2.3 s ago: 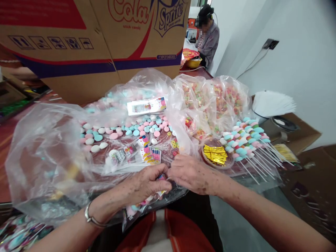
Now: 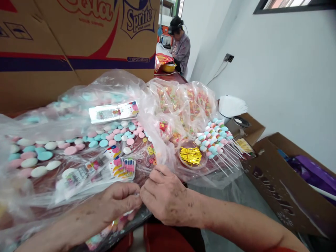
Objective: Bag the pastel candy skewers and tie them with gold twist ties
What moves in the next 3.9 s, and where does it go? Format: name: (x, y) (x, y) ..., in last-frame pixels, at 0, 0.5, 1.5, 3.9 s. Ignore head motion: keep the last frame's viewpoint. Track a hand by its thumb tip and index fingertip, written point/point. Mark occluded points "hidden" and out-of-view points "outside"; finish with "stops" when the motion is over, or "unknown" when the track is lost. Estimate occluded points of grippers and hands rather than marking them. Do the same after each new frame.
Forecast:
pastel candy skewer: (117, 224) (123, 212) (134, 192) hidden
clear printed candy bag: (113, 227) (120, 216) (132, 197) hidden
right hand: (143, 200)/(145, 198) (187, 153)/(183, 156) (148, 172)/(147, 181) (101, 235)/(102, 249)

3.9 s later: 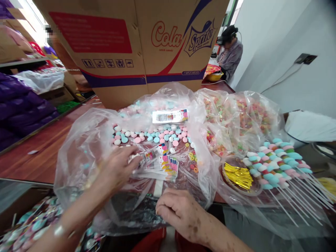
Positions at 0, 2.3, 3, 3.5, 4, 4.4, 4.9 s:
pastel candy skewer: hidden hidden (239, 173) (220, 177) (221, 176) (223, 174) (217, 178)
clear printed candy bag: (149, 157) (184, 177) (170, 170) (169, 172) (174, 178) (171, 174) (170, 181)
left hand: (138, 160)/(136, 153) (193, 176)/(184, 192) (181, 173)/(173, 188) (176, 172)/(166, 183) (178, 184)/(171, 182) (175, 182)/(172, 189) (174, 189)/(173, 195)
right hand: (158, 208)/(158, 219) (259, 175)/(255, 173) (280, 189)/(271, 178) (258, 186)/(244, 180) (255, 182)/(244, 179) (260, 182)/(249, 177) (253, 181)/(244, 178)

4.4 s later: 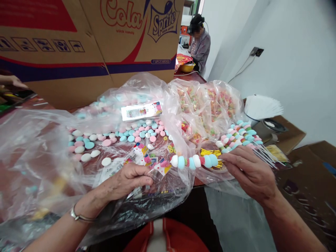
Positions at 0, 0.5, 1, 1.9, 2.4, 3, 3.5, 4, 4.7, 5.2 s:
pastel candy skewer: (197, 162) (192, 167) (190, 168) (180, 170) (173, 177) (174, 183) (174, 180) (169, 182) (163, 185) (158, 185)
clear printed candy bag: (148, 174) (146, 182) (145, 184) (149, 175) (146, 189) (149, 199) (151, 200) (147, 195) (144, 198) (136, 204)
left hand: (153, 182)/(150, 189) (150, 190)/(151, 196) (147, 194)/(147, 199) (150, 184)/(145, 186) (161, 192)/(161, 187) (174, 207)/(174, 193) (177, 209)/(174, 195) (176, 197)/(169, 188) (174, 211)/(168, 191) (176, 193)/(176, 170)
right hand: (226, 162)/(218, 160) (222, 162)/(214, 162) (218, 162)/(211, 161) (207, 166)/(204, 171) (202, 166)/(201, 173) (202, 173)/(197, 173) (203, 168)/(200, 173) (200, 175)/(202, 183) (192, 182)/(195, 187) (186, 176)/(185, 185)

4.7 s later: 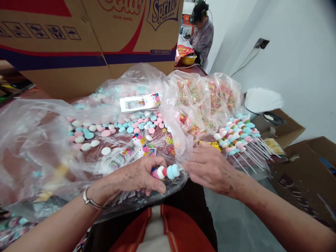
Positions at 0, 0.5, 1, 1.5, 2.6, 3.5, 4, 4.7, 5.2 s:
pastel candy skewer: (159, 172) (154, 172) (147, 181) (148, 177) (146, 178) (144, 185) (147, 174) (145, 185) (142, 181)
clear printed candy bag: (141, 183) (133, 188) (129, 192) (132, 190) (138, 183) (141, 187) (146, 177) (143, 189) (139, 183)
left hand: (168, 195)/(164, 178) (171, 179)/(172, 159) (155, 203)/(155, 188) (155, 196)/(156, 184) (162, 191)/(154, 183) (165, 163)/(162, 181) (159, 148)/(156, 163) (158, 162)/(162, 177) (163, 164)/(157, 179)
right hand: (187, 169)/(190, 174) (181, 165)/(180, 173) (175, 171)/(178, 177) (172, 164)/(176, 170) (172, 169)/(179, 178) (170, 156)/(169, 161) (154, 163)/(160, 153) (161, 162)/(158, 167) (168, 165)/(160, 158)

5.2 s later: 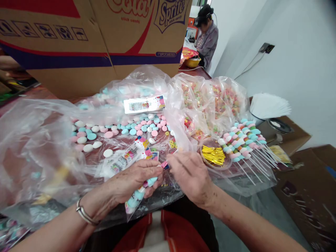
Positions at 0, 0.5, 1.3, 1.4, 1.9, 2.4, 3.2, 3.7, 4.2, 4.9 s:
pastel candy skewer: (145, 187) (154, 188) (155, 174) (156, 174) (149, 165) (155, 177) (158, 191) (145, 204) (145, 192) (138, 166)
clear printed candy bag: (143, 190) (151, 190) (153, 177) (154, 177) (148, 169) (154, 181) (156, 195) (142, 206) (143, 194) (137, 170)
gold twist tie: hidden hidden hidden hidden (211, 142) (205, 139) (172, 165) hidden hidden hidden
left hand: (167, 170)/(161, 185) (166, 184)/(172, 185) (167, 165)/(163, 174) (167, 164)/(164, 173) (160, 151)/(155, 156) (168, 158)/(164, 164) (175, 170)/(171, 173) (167, 202)/(173, 201) (167, 188)/(170, 190) (115, 114)/(142, 146)
right hand: (172, 171)/(164, 163) (172, 178)/(180, 188) (217, 149)/(213, 148) (216, 150)/(212, 150) (218, 145)/(213, 145) (211, 144)/(206, 147) (176, 174)/(174, 177) (170, 193)/(169, 193) (166, 178)/(168, 180) (163, 141)/(160, 151)

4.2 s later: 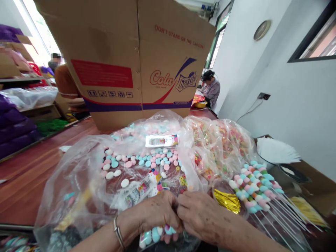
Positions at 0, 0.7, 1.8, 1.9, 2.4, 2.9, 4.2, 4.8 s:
pastel candy skewer: (160, 232) (159, 199) hidden hidden hidden hidden hidden hidden
clear printed candy bag: (158, 233) (158, 202) hidden hidden hidden hidden hidden hidden
clear printed candy bag: hidden hidden (140, 192) (140, 192) (147, 181) (152, 185) (169, 182) (161, 183)
left hand: (181, 231)/(184, 233) (155, 154)/(168, 180) (110, 190)/(109, 186) (133, 185)/(130, 182) (150, 182)/(148, 181) (159, 179)/(160, 184) (171, 178)/(173, 184) (164, 181)/(162, 190)
right hand: (180, 218)/(182, 221) (181, 177)/(179, 186) (166, 200)/(167, 211) (165, 204)/(167, 217) (170, 211)/(170, 224) (176, 192)/(175, 178) (273, 209)/(269, 211) (243, 193)/(234, 186)

